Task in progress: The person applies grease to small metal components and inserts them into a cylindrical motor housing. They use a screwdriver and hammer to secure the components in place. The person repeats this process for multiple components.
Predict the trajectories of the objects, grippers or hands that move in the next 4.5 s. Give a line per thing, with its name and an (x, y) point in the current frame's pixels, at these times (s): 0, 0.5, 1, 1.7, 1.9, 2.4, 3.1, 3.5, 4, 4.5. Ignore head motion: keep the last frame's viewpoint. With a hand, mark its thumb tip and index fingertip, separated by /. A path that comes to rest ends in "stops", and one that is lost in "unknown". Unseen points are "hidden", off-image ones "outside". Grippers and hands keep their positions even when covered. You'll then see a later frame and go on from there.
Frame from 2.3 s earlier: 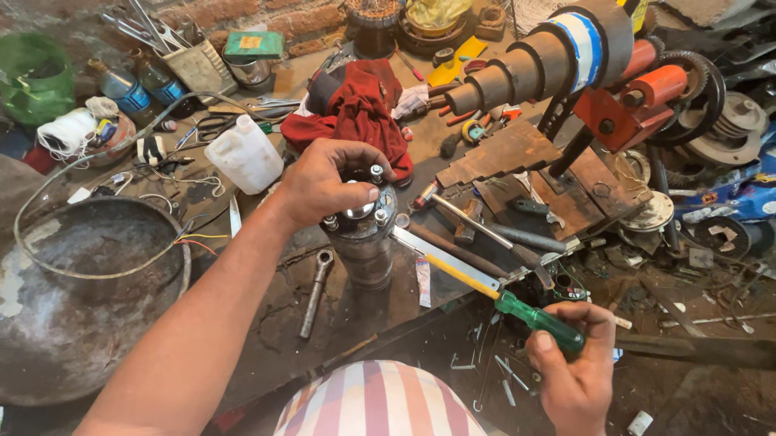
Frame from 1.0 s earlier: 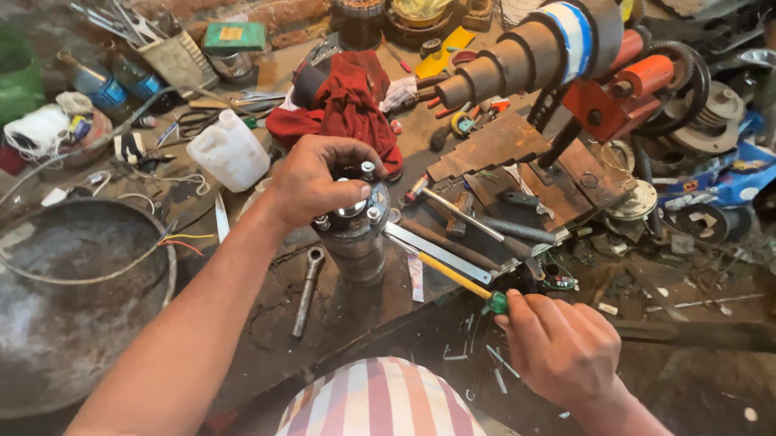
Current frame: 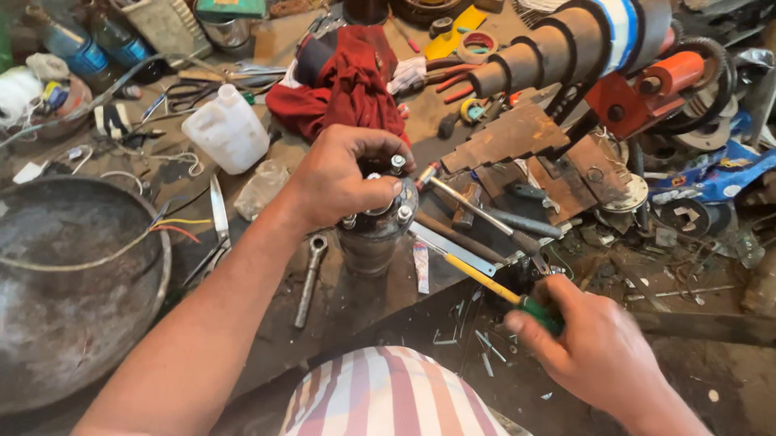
green-handled screwdriver with yellow shaft: (509, 297) (507, 296) (503, 291) (499, 279) (523, 253) (497, 189) (504, 192) stops
small red-tipped hammer: (475, 210) (475, 210) (475, 210) (475, 210) (475, 210) (462, 195) (435, 291) (426, 305) (453, 310) (463, 287)
left hand: (395, 187)/(404, 170) (396, 189)/(405, 172) (390, 187)/(404, 169) (391, 192)/(406, 170) (384, 185)/(397, 149) (365, 189)/(371, 157) (368, 181)/(383, 164) (377, 172)/(391, 156) stops
right hand: (512, 313)/(532, 301) (522, 314)/(526, 317) (499, 303)/(522, 304) (513, 292)/(538, 295) (514, 264)/(532, 249) (462, 219)/(470, 199) (420, 316)/(398, 308) (405, 329)/(383, 308) (421, 329)/(400, 311) (432, 296)/(406, 297)

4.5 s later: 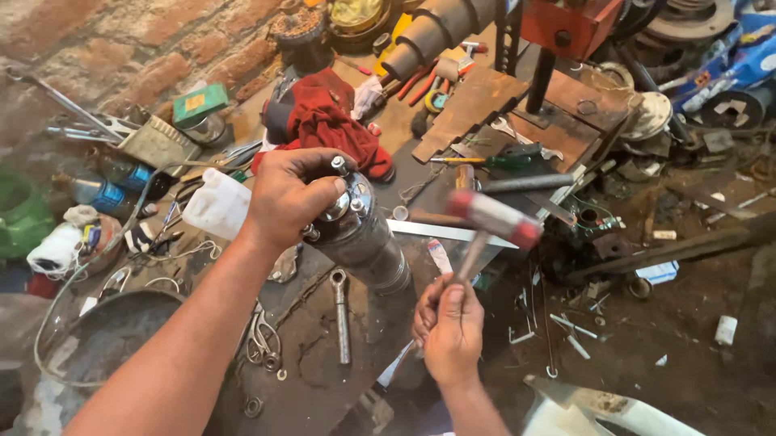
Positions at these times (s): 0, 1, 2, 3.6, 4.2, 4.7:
green-handled screwdriver with yellow shaft: (483, 161) (483, 161) (481, 155) (472, 219) (507, 232) (496, 232)
small red-tipped hammer: (468, 264) (418, 286) (479, 198) stops
cylindrical motor housing: (360, 236) (358, 241) (362, 248) hidden (360, 251) (360, 253)
left hand: (338, 185)/(349, 170) (340, 184)/(352, 168) (337, 208)/(340, 180) (347, 181)/(344, 163) (338, 207)/(334, 180) (335, 202)/(333, 176)
right hand: (450, 286)/(428, 297) (413, 309)/(412, 307) (487, 163)/(485, 155) (506, 247)/(490, 221) (535, 254)/(514, 223) (519, 252)/(501, 223)

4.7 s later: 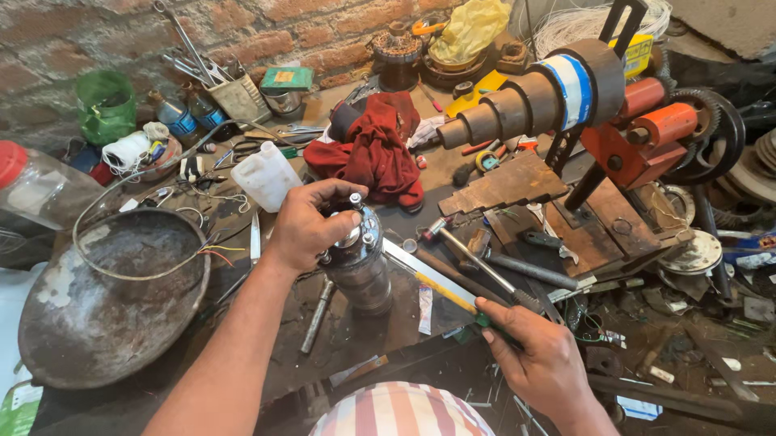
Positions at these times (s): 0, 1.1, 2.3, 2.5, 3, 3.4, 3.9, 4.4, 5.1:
green-handled screwdriver with yellow shaft: (468, 309) (475, 312) (515, 323) (514, 295) (524, 254) (510, 239) stops
cylindrical motor housing: (358, 266) (360, 266) (383, 238) (385, 233) (358, 255) stops
small squeeze tube: (426, 309) (426, 309) (426, 309) (426, 309) (426, 309) (426, 309) (426, 309) (424, 321) (428, 328)
left hand: (353, 219)/(361, 196) (358, 219)/(367, 204) (372, 224)/(372, 198) (379, 226)/(380, 207) (294, 193)/(329, 198) (303, 284)/(293, 277) (292, 249)/(295, 245) (285, 252)/(283, 248) (315, 206)/(317, 207)
right hand: (487, 332)/(483, 300) (483, 330)/(511, 329) (544, 339)/(567, 346) (537, 312)/(560, 317) (521, 259)/(545, 252) (518, 257)/(540, 243) (502, 354)/(518, 344) (435, 309)/(456, 299) (444, 311)/(450, 296)

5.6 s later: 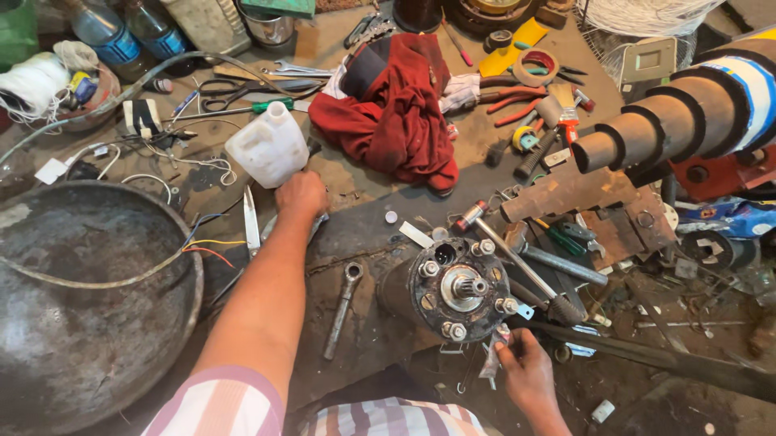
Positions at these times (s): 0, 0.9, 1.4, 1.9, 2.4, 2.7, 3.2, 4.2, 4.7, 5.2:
small squeeze tube: (495, 354) (509, 372) (513, 370) (494, 394) outside outside outside outside outside outside
small metal plug: hidden hidden hidden (357, 297) (408, 394) (421, 396) (431, 405) (434, 426) (437, 421) (437, 412)
left hand: (318, 187)/(317, 185) (323, 191)/(312, 183) (324, 185)/(320, 177) (358, 289)/(362, 271) (402, 407)/(407, 382) (419, 410)/(416, 389) (431, 422)/(425, 405) outside/(426, 433) (433, 435)/(432, 419) (431, 425)/(435, 409)
right hand: (500, 344)/(506, 344) (514, 363)/(520, 365) (518, 363)/(524, 365) (498, 369)/(495, 350) (452, 408)/(443, 388) (462, 418)/(455, 401) (469, 424)/(464, 409) (477, 435)/(469, 419) stops

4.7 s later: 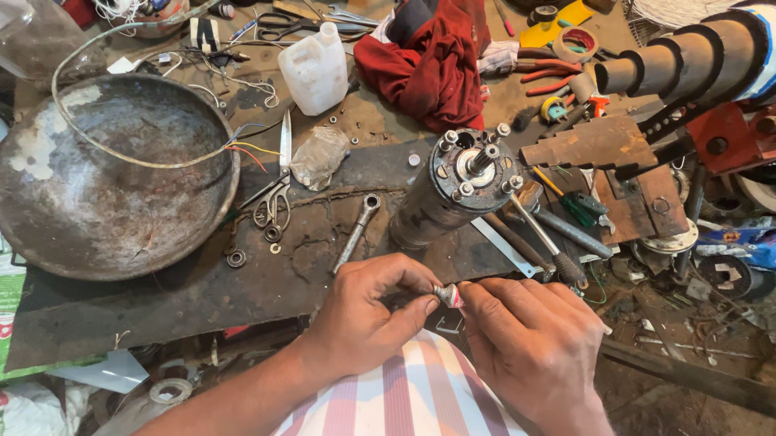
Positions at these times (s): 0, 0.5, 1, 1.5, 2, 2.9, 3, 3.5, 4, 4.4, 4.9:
small metal plug: (434, 292) (435, 290) (433, 287) (438, 279) (437, 272) (443, 283) (442, 280) (435, 283) (431, 288) stops
left hand: (429, 302)/(430, 290) (427, 299)/(433, 289) (427, 289)/(431, 285) (430, 278)/(427, 272) (429, 276)/(443, 263) (436, 290)/(433, 284) (439, 286)/(437, 282) (430, 290)/(423, 278) (423, 296)/(428, 285) stops

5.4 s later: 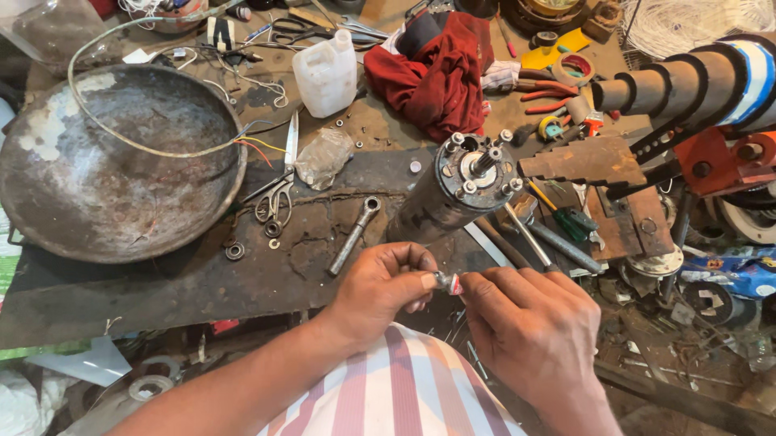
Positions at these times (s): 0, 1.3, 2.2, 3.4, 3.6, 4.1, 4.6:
small squeeze tube: (452, 283) (438, 251) stops
small metal plug: (438, 279) (421, 265) (433, 264) (427, 258) (430, 255) (446, 270) (449, 274)
left hand: (430, 278)/(432, 275) (412, 272)/(410, 263) (423, 264)/(429, 266) (416, 250)/(419, 257) (414, 248)/(417, 255) (431, 261)/(433, 270) (439, 261)/(434, 272)
right hand: (470, 293)/(466, 278) (484, 252)/(484, 223) (433, 333)/(445, 261) (432, 341)/(430, 273) (452, 295)/(456, 253) (446, 284)/(454, 261) (453, 279)/(458, 266)

